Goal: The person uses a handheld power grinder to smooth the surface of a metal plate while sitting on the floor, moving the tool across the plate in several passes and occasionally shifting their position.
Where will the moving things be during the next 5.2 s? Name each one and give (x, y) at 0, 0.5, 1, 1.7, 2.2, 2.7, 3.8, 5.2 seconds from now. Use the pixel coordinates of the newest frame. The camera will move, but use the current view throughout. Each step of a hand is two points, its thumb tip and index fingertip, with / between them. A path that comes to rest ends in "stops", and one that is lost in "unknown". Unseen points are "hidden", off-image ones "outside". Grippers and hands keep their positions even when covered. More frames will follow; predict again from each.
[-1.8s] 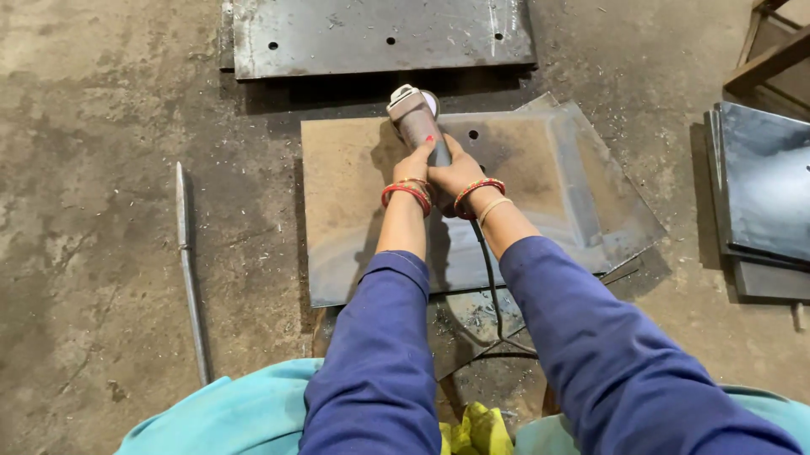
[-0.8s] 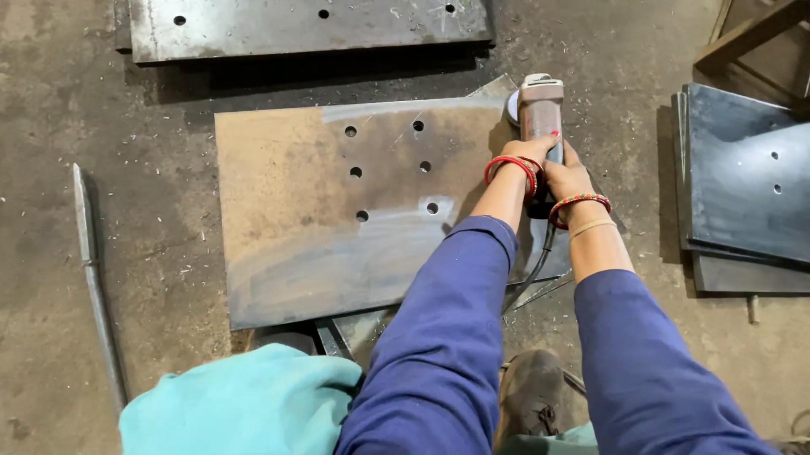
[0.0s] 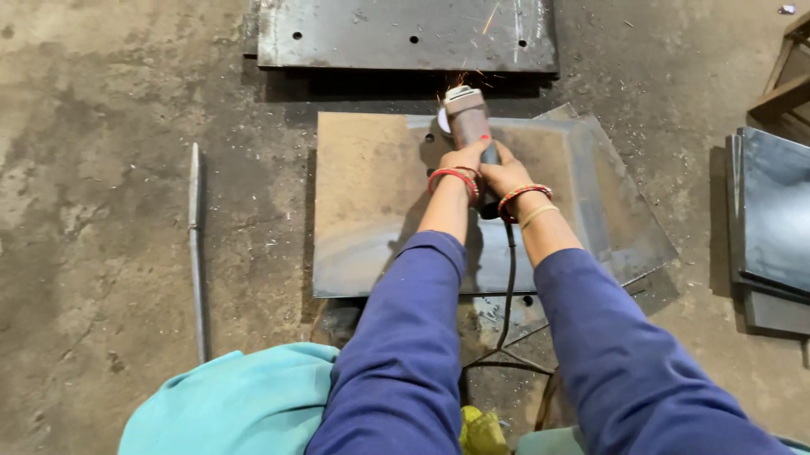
corded angle grinder: (470, 129) (462, 132) (544, 147) (586, 148) (525, 140) (441, 133) (554, 165) (590, 166)
left hand: (487, 138)/(473, 159) (480, 139)/(466, 163) (562, 156)/(536, 172) (606, 159)/(577, 176) (546, 150)/(523, 169) (462, 142)/(448, 163) (571, 179)/(546, 192) (605, 182)/(574, 193)
right hand: (476, 165)/(486, 140) (474, 168)/(479, 141) (549, 182)/(557, 159) (587, 182)/(596, 166) (532, 177)/(541, 154) (450, 171)/(456, 143) (557, 204)/(568, 179) (587, 207)/(609, 182)

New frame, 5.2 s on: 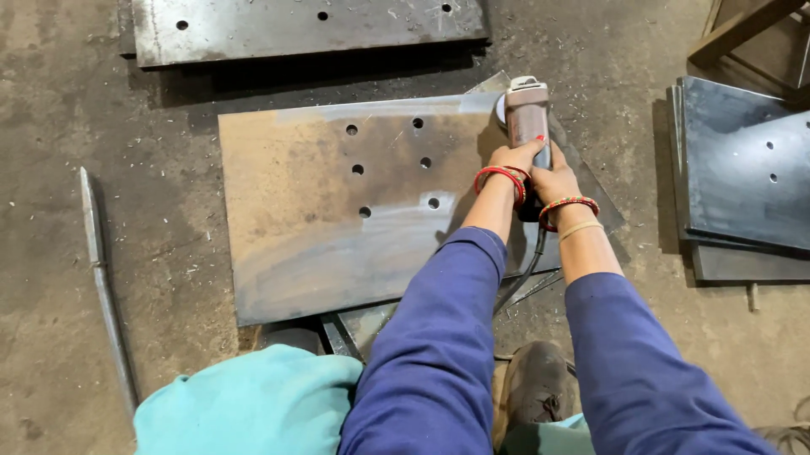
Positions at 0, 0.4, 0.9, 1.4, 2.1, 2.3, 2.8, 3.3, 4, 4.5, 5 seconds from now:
corded angle grinder: (528, 124) (476, 118) (376, 122) (417, 126) (468, 118) (452, 119) (464, 119) (462, 115) (481, 116) (465, 117) (429, 118)
left hand: (542, 139)/(517, 153) (488, 128)/(479, 146) (390, 131)/(391, 148) (432, 135)/(430, 151) (482, 129)/(469, 146) (465, 130)/(461, 144) (478, 129)/(470, 145) (475, 123)/(470, 140) (495, 126)/(485, 145) (482, 126)/(473, 143) (446, 126)/(439, 144)
right hand: (527, 167)/(548, 138) (477, 162)/(503, 125) (383, 170)/(399, 125) (426, 171)/(438, 133) (475, 163)/(494, 126) (457, 164)/(481, 124) (468, 160)/(488, 123) (469, 158)/(487, 120) (484, 156)/(505, 124) (473, 159)/(491, 120) (442, 161)/(455, 120)

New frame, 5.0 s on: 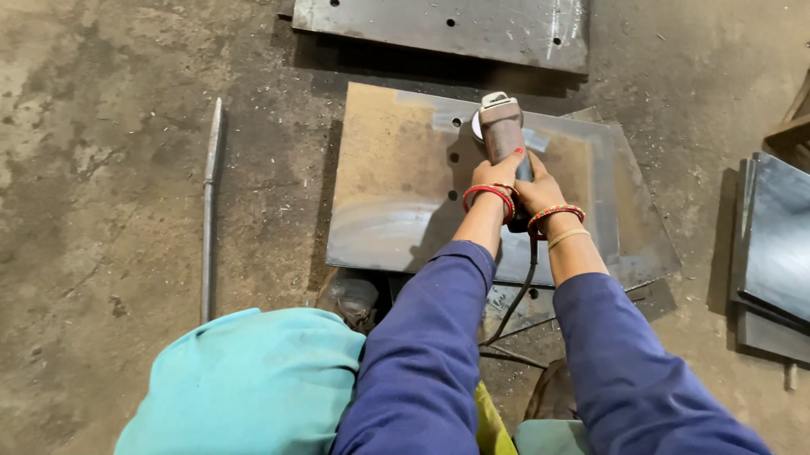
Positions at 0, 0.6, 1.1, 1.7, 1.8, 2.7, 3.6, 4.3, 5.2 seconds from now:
corded angle grinder: (504, 140) (487, 137) (491, 137) (501, 149) (507, 152) (556, 159) (561, 176) (557, 170) (554, 172)
left hand: (520, 151)/(504, 166) (503, 147)/(493, 162) (506, 146)/(496, 164) (516, 161)/(502, 175) (522, 163)/(509, 176) (569, 175)/(546, 185) (565, 190)/(545, 198) (555, 181)/(542, 194) (561, 190)/(544, 195)
right hand: (507, 181)/(525, 149) (497, 178)/(509, 144) (500, 179)/(515, 145) (510, 192)/(523, 157) (515, 194)/(530, 161) (552, 201)/(577, 179) (546, 205)/(582, 192) (554, 209)/(582, 185) (556, 211)/(579, 181)

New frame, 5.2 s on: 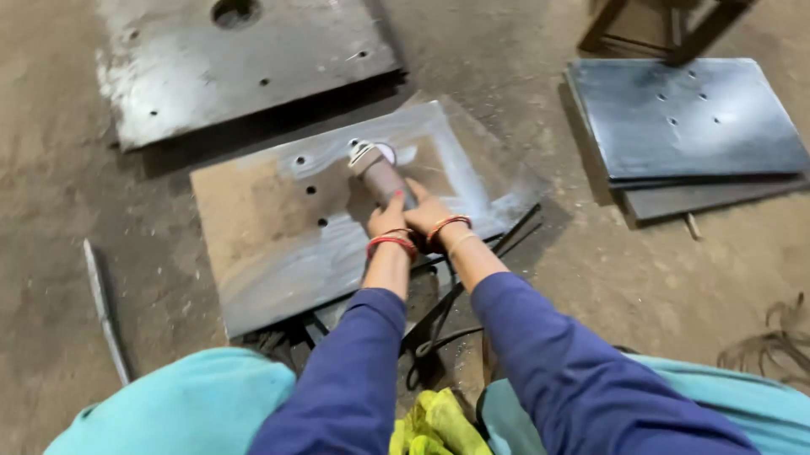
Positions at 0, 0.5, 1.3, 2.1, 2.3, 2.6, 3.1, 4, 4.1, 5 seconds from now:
corded angle grinder: (383, 179) (416, 169) (303, 183) (380, 152) (352, 154) (399, 150) (368, 149) (405, 145) (413, 146) (369, 178)
left hand: (398, 192)/(394, 199) (430, 185)/(419, 196) (325, 193)/(325, 205) (392, 168)/(382, 182) (368, 168)/(360, 181) (408, 164)/(397, 177) (383, 165)/(372, 174) (412, 160)/(399, 171) (420, 160)/(407, 171) (390, 182)/(390, 189)
right hand: (395, 215)/(407, 178) (430, 203)/(437, 176) (332, 216)/(327, 178) (399, 185)/(407, 159) (379, 188)/(383, 157) (410, 178)/(417, 157) (389, 183)/(397, 156) (420, 177)/(428, 154) (423, 175)/(434, 154) (384, 235)/(414, 209)

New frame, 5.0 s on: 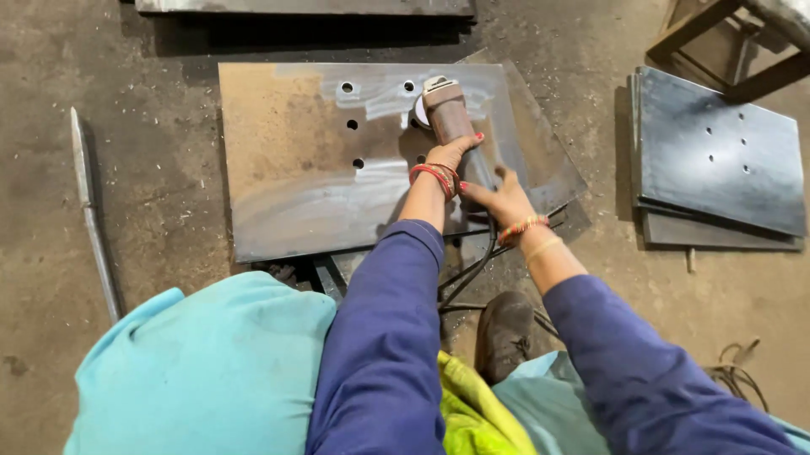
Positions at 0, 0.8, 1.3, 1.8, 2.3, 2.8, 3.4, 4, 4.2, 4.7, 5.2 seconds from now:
corded angle grinder: (453, 124) (469, 127) (479, 135) (467, 140) (517, 157) (466, 157) (492, 165) (431, 170) (476, 188) (461, 193) (528, 231)
left hand: (478, 134)/(468, 141) (501, 132)/(472, 140) (509, 138)/(481, 153) (496, 156)/(471, 168) (540, 174)/(514, 189) (499, 172)/(476, 177) (519, 184)/(489, 195) (465, 190)/(433, 192) (503, 216)/(465, 213) (493, 219)/(454, 219) (553, 266)/(510, 253)
right hand: (467, 187)/(495, 169) (683, 283)/(691, 275) (637, 302)/(614, 261) (482, 195)/(487, 170) (518, 204)/(521, 184) (489, 210)/(486, 181) (497, 214)/(502, 191) (449, 227)/(450, 198) (478, 249)/(491, 221) (469, 254)/(482, 221) (496, 275)/(499, 252)

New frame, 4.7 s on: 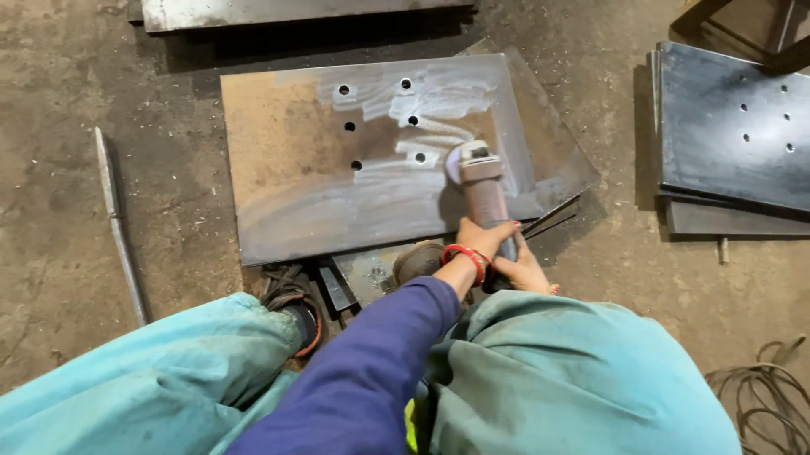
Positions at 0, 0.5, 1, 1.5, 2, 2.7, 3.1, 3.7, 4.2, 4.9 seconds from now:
corded angle grinder: (485, 198) (557, 235) (559, 225) (496, 192) (534, 201) (522, 182) (531, 182) (523, 177) (498, 163) (522, 167)
left hand: (516, 226)/(479, 224) (582, 273)/(537, 257) (579, 260)/(538, 246) (531, 218)/(493, 220) (562, 232)/(525, 230) (551, 210)/(514, 212) (559, 210)/(521, 212) (552, 203)/(521, 210) (529, 187)/(503, 198) (550, 194)/(520, 200)
right hand: (493, 260)/(509, 225) (523, 280)/(527, 255) (525, 275)/(529, 249) (511, 255)/(516, 227) (521, 267)/(518, 245) (526, 262)/(518, 247) (528, 251)/(532, 225) (528, 233)/(536, 210) (508, 220)/(521, 197) (523, 223)/(534, 198)

